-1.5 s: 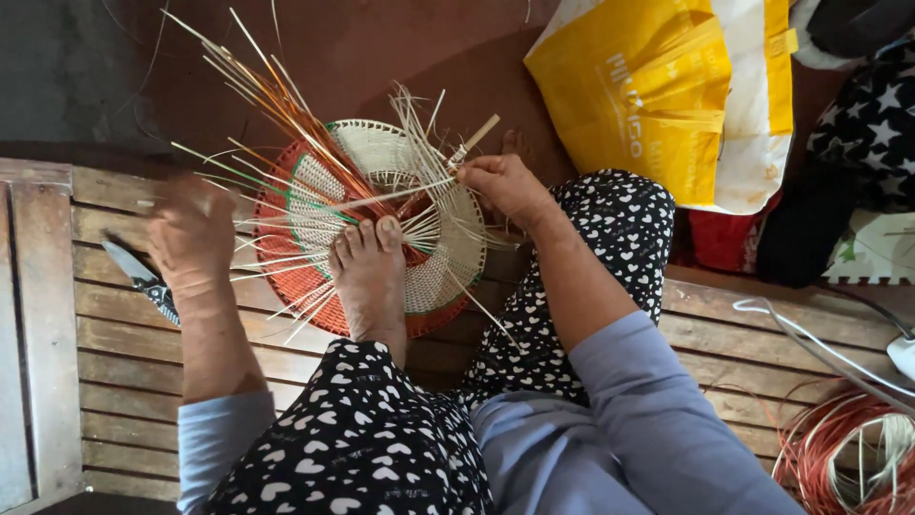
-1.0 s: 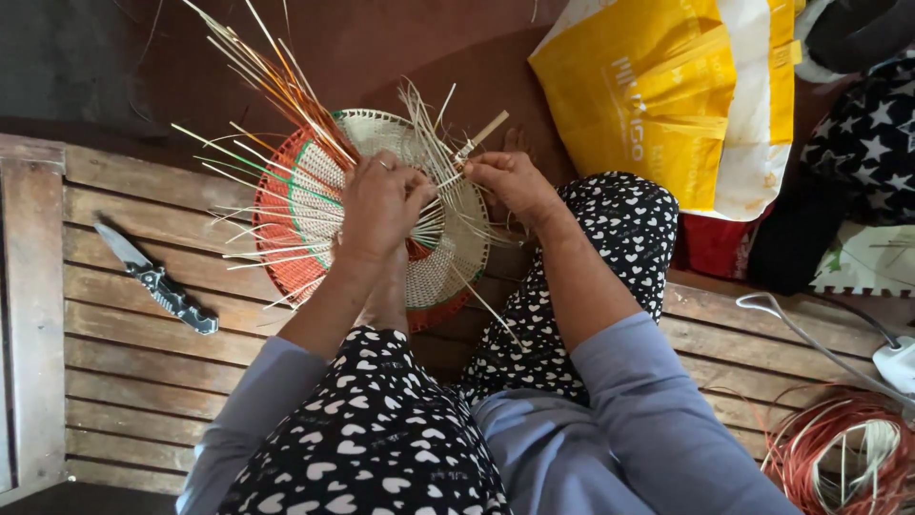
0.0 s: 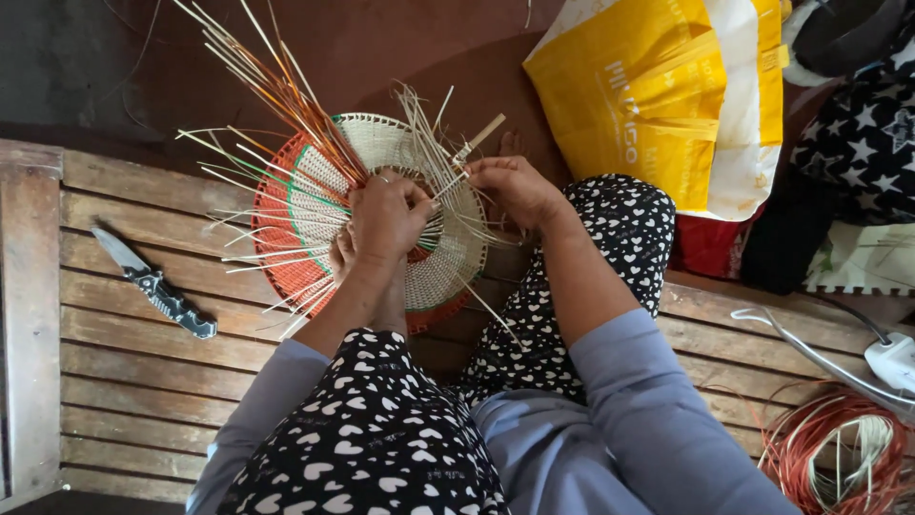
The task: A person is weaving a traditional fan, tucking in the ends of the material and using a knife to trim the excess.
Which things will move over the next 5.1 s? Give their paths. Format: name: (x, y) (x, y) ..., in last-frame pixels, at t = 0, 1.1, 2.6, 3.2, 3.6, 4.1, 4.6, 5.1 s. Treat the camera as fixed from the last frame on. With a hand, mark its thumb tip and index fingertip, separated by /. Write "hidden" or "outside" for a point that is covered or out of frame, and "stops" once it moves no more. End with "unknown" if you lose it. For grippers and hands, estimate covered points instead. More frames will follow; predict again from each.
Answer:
left hand: (430, 205)/(423, 208) (330, 291)/(317, 297) (411, 203)/(407, 195) (414, 200)/(409, 193) (420, 201)/(419, 194) (435, 189)/(441, 175) (433, 184)/(425, 156) (439, 193)/(429, 184)

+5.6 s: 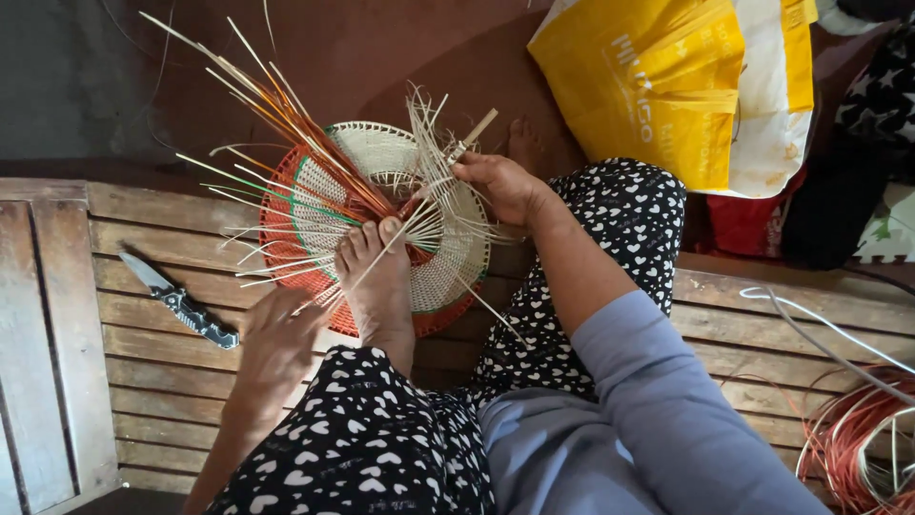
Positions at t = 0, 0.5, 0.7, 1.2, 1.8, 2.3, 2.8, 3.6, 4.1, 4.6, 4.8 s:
left hand: (317, 324)/(330, 316) (250, 288)/(254, 257) (404, 227)/(393, 220) (422, 225)/(408, 227) (311, 257)/(314, 257) (328, 304)/(336, 306) (430, 177)/(425, 171) (427, 197)/(439, 177) (415, 183)/(429, 160) (433, 196)/(430, 189) (434, 196)/(431, 189)
right hand: (466, 169)/(457, 156) (457, 174)/(449, 170) (452, 166)/(454, 159) (452, 171)/(456, 176) (451, 173)/(456, 184) (454, 175)/(459, 184) (446, 206)/(448, 196) (440, 211)/(442, 193) (441, 210)/(439, 192) (447, 205)/(445, 184) (443, 206)/(438, 173)

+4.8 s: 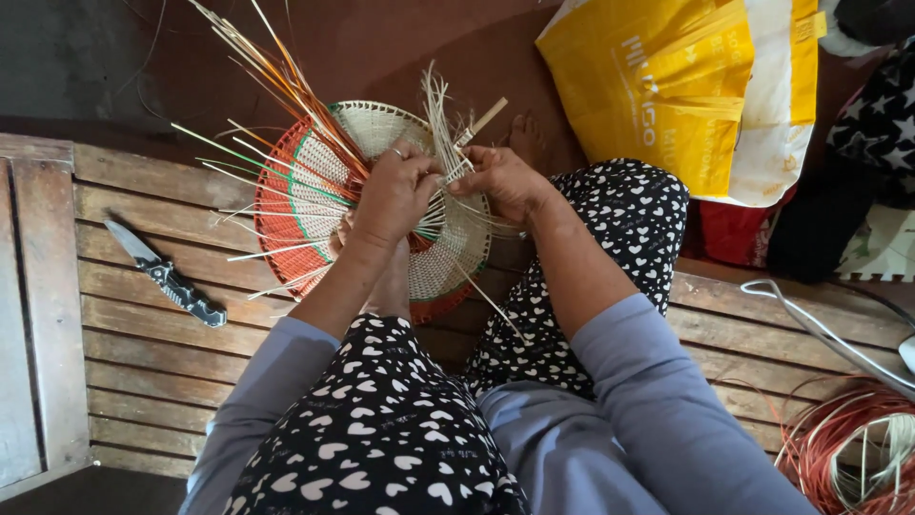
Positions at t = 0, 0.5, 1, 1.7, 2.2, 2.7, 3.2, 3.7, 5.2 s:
left hand: (441, 182)/(438, 175) (429, 174)/(438, 164) (443, 178)/(434, 172) (439, 168)/(430, 163) (431, 163)/(433, 152) (440, 185)/(441, 169) (436, 174)/(428, 172) (435, 168)/(431, 165) (445, 172)/(444, 165)
right hand: (450, 192)/(447, 159) (446, 192)/(448, 156) (454, 190)/(456, 149) (448, 194)/(447, 154) (453, 193)/(453, 152) (457, 194)/(455, 146) (460, 196)/(459, 150) (459, 194)/(461, 150) (477, 223)/(473, 224)

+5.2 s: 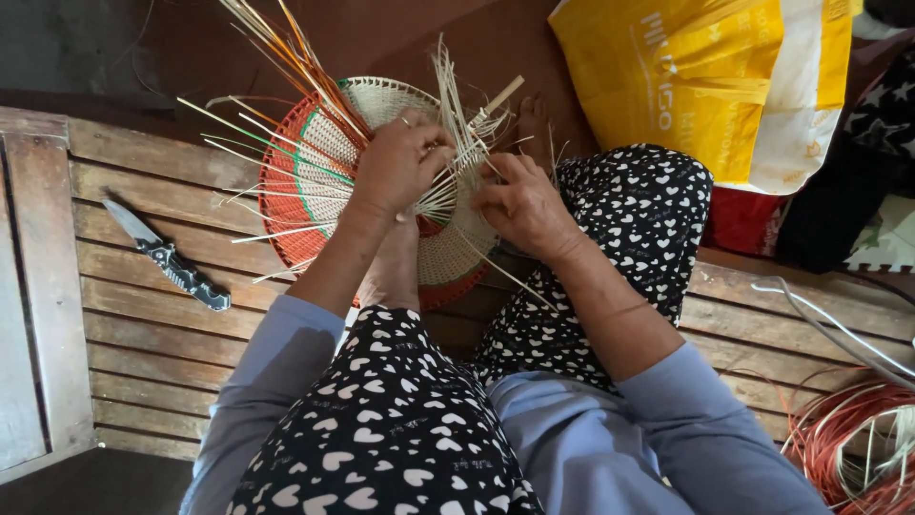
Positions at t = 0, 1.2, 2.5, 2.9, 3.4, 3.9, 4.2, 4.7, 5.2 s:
left hand: (449, 155)/(448, 148) (439, 155)/(430, 152) (448, 170)/(442, 124) (453, 169)/(450, 146) (451, 168)/(455, 143) (456, 165)/(446, 160) (452, 167)/(449, 148) (445, 160)/(438, 147) (455, 163)/(450, 145)
right hand: (481, 209)/(478, 209) (503, 184)/(492, 182) (505, 172)/(506, 130) (490, 199)/(461, 151) (478, 179)/(462, 173) unknown

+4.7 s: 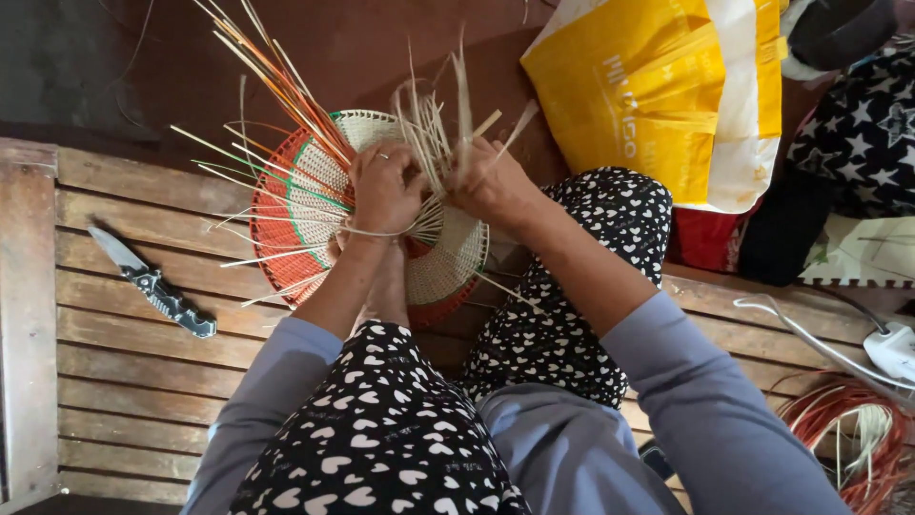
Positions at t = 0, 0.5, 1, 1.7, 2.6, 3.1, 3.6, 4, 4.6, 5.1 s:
left hand: (431, 186)/(424, 174) (442, 188)/(436, 172) (444, 182)/(434, 164) (444, 180)/(433, 172) (445, 170)/(435, 170) (442, 178)/(424, 169) (434, 180)/(429, 170) (450, 184)/(429, 154) (451, 180)/(423, 139) (425, 177)/(421, 172)
right hand: (439, 198)/(457, 184) (431, 156)/(445, 155) (441, 137)/(454, 145) (440, 166)/(430, 159) (429, 165)/(452, 158) (455, 185)/(464, 180) (442, 190)/(460, 174) (443, 156)/(443, 153) (464, 173)/(455, 170) (450, 174)/(458, 167)

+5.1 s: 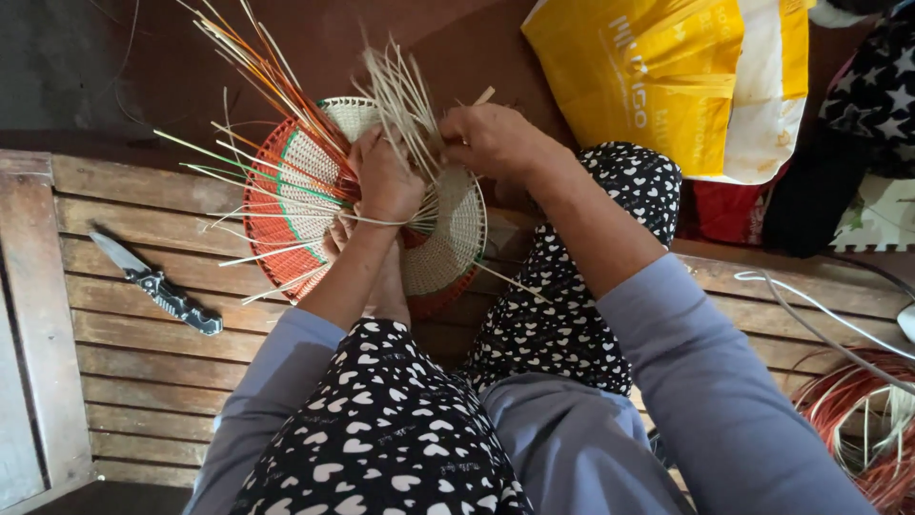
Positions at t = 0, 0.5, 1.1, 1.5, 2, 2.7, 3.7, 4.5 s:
round woven fan with loose strands: (366, 210) (365, 208) (368, 209) (364, 208) (369, 212) (374, 208) (374, 211) (288, 227)
left hand: (420, 163)/(416, 158) (447, 161)/(435, 152) (444, 156)/(431, 144) (432, 155)/(423, 142) (437, 145)/(408, 139) outside (443, 132)/(441, 128) (349, 142)/(338, 131)
right hand: (445, 158)/(453, 149) (440, 145)/(446, 136) (460, 143)/(460, 141) (463, 158)/(453, 152) (439, 117)/(427, 112) (447, 343)/(491, 357) (454, 142)/(450, 132) (352, 151)/(353, 146)

